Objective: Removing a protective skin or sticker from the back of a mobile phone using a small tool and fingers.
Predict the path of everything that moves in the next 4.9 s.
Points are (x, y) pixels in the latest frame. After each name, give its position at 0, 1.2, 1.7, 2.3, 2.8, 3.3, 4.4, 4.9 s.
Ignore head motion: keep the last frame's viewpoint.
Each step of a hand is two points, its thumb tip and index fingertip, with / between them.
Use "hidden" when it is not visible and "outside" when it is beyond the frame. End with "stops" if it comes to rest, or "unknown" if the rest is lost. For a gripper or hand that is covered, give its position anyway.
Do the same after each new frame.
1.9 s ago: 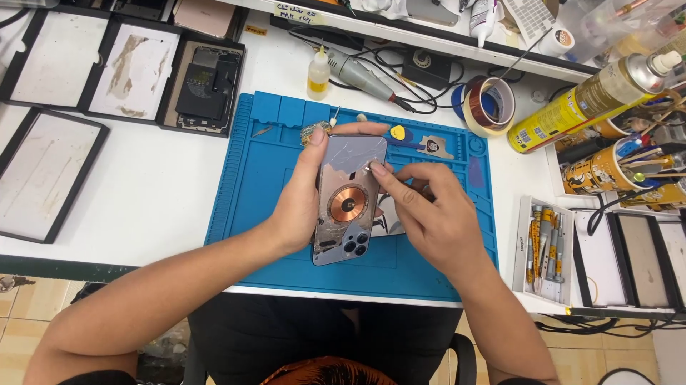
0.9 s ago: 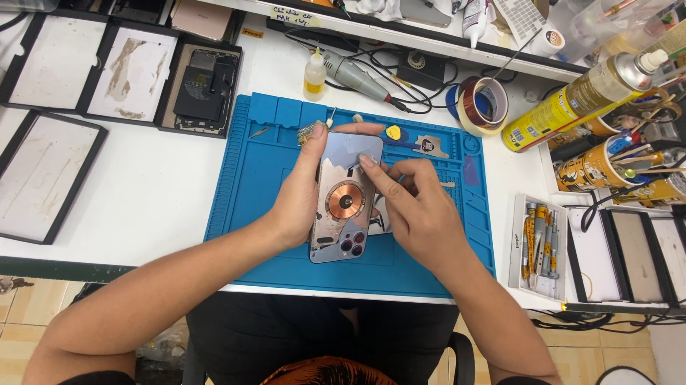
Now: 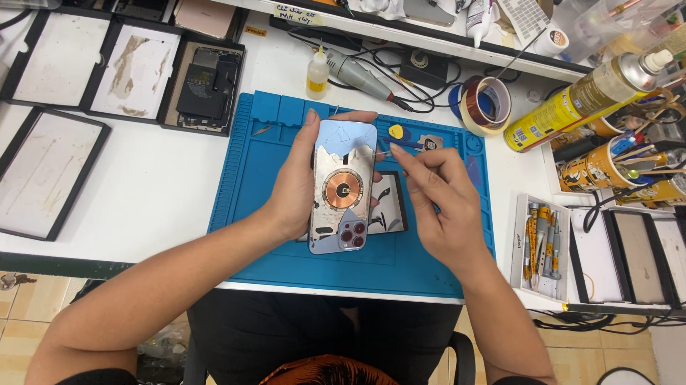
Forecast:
blue phone with exposed copper coil: (343, 187) (342, 183) (343, 187) (352, 203) (354, 207) (354, 206) (349, 199) (347, 197)
small orange-handled blade tool: (416, 156) hidden (408, 197) (403, 189) (394, 188) (397, 189) (417, 181) (420, 168)
left hand: (313, 113)/(378, 118) (309, 109)/(374, 113) (311, 113)/(374, 116) (340, 120)/(388, 135) (347, 134)/(388, 139) (354, 136)/(392, 137) (325, 121)/(390, 130) (318, 124)/(377, 125)
right hand: (417, 173)/(394, 148) (415, 205)/(388, 193) (394, 205)/(387, 198) (376, 188)/(381, 179) (371, 184)/(375, 177) (374, 182)/(375, 180) (408, 184)/(392, 177) (410, 166)/(396, 151)

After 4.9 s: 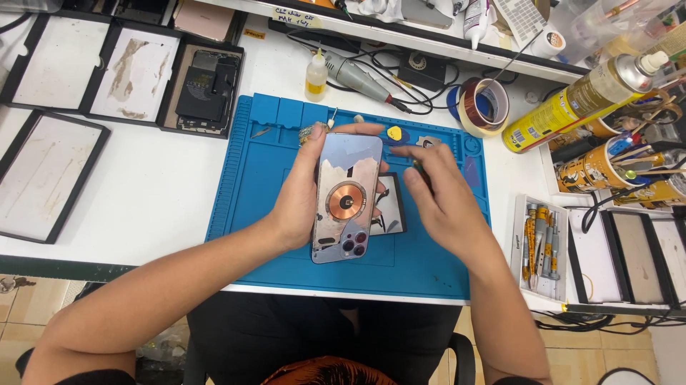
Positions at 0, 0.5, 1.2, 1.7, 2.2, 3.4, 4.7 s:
blue phone with exposed copper coil: (346, 198) (348, 195) (354, 196) (358, 197) stops
small orange-handled blade tool: (419, 168) (406, 178) (401, 182) hidden hidden hidden hidden
left hand: (318, 124)/(377, 126) (308, 129)/(365, 121) (316, 140)/(367, 124) (315, 150)/(368, 126) (313, 149)/(366, 128) (313, 150)/(367, 130) (317, 139)/(369, 130)
right hand: (410, 167)/(395, 151) (390, 179)/(372, 156) (389, 185)/(370, 160) (381, 187)/(367, 163) (381, 187)/(367, 164) (383, 188)/(368, 162) (389, 187)/(373, 159)

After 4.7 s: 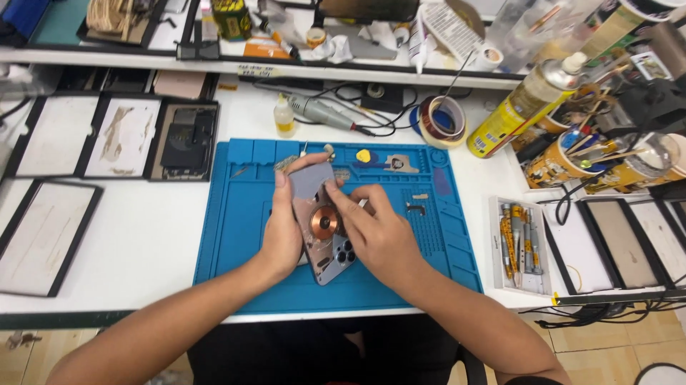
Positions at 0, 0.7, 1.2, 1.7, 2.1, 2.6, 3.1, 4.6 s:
blue phone with exposed copper coil: (323, 221) (318, 225) (317, 225) (311, 213) (308, 214) (313, 226) (316, 230) (313, 225)
small orange-handled blade tool: hidden hidden (358, 205) (379, 193) (371, 230) (385, 189) (369, 204) (361, 203)
left hand: (273, 173)/(323, 159) (275, 176)/(325, 161) (273, 175)/(325, 161) (260, 158)/(310, 150) (258, 158)/(312, 150) (266, 165)/(333, 160) (278, 166)/(334, 163) (276, 164)/(334, 161)
right hand: (348, 207)/(329, 184) (345, 215)/(322, 186) (348, 212)/(324, 186) (377, 191)/(356, 167) (364, 233)/(346, 224) (377, 187)/(357, 171) (362, 205)/(333, 194) (363, 205)/(326, 191)

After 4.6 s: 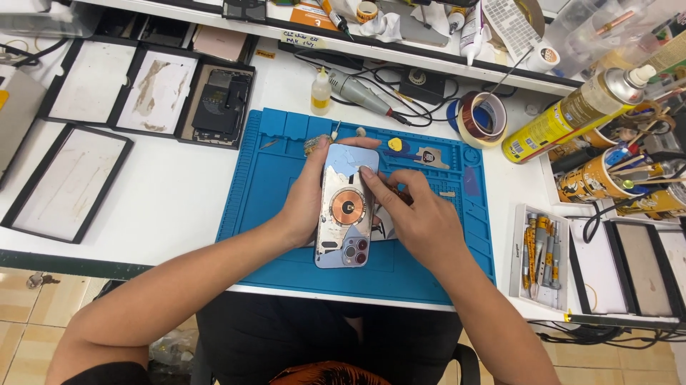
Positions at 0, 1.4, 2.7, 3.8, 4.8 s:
left hand: (321, 139)/(377, 144) (328, 144)/(381, 149) (324, 137)/(378, 148) (327, 137)/(379, 147) (313, 147)/(361, 139)
right hand: (397, 193)/(364, 174) (395, 201)/(364, 174) (398, 196)/(365, 177) (398, 194)/(368, 175) (380, 200)/(358, 182)

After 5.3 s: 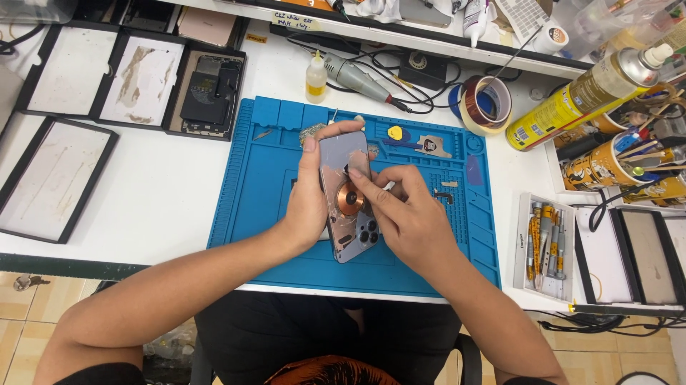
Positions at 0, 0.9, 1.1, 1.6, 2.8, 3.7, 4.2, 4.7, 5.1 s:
blue phone with exposed copper coil: (348, 198) (347, 197) (347, 197) (349, 197) (338, 206) (381, 197) (373, 220) (357, 149) (360, 167)
small orange-handled blade tool: (388, 187) (390, 189) (389, 188) (389, 188) (519, 177) (438, 174) (414, 194) (412, 185) (404, 192)
left hand: (305, 136)/(356, 123) (293, 139)/(345, 119) (296, 140)/(348, 120) (298, 144)/(347, 124) (319, 115)/(393, 146) (313, 96)/(398, 146) (383, 194)/(407, 209) (341, 120)/(384, 149) (351, 132)/(380, 160)
right hand: (378, 192)/(353, 173) (376, 197)/(352, 178) (377, 196)/(353, 176) (379, 192)/(351, 174) (512, 178)/(514, 152) (409, 185)/(395, 167) (397, 193)/(377, 182) (401, 186)/(369, 179) (393, 199)/(364, 197)

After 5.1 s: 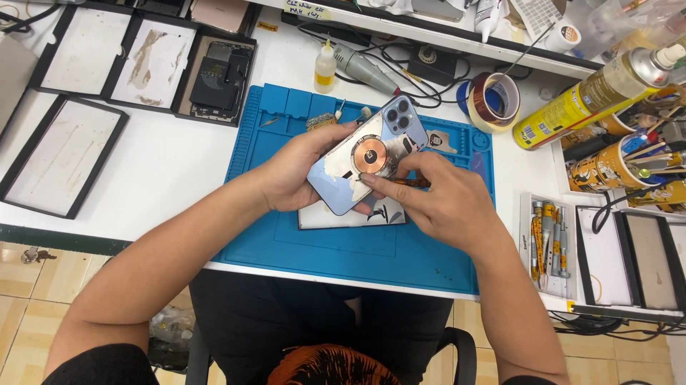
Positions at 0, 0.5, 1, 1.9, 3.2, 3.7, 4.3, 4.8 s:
blue phone with exposed copper coil: (368, 155) (362, 156) (355, 160) (355, 167) (360, 175) (356, 174) (355, 174) (352, 168)
small orange-handled blade tool: (409, 182) (397, 189) (390, 192) (388, 194) (386, 200) (385, 202) (392, 195) (386, 196)
left hand: (360, 119)/(387, 149) (356, 120)/(377, 143) (353, 121)/(370, 144) (348, 118)/(371, 145) (354, 110)/(373, 155) (346, 108)/(377, 156) (345, 108)/(382, 159) (337, 103)/(373, 147)
right hand: (398, 189)/(370, 185) (395, 194)/(362, 191) (388, 199)/(355, 192) (389, 198)/(357, 195) (383, 208)/(351, 202) (383, 208)/(348, 204) (388, 196)/(353, 193) (382, 196)/(348, 189)

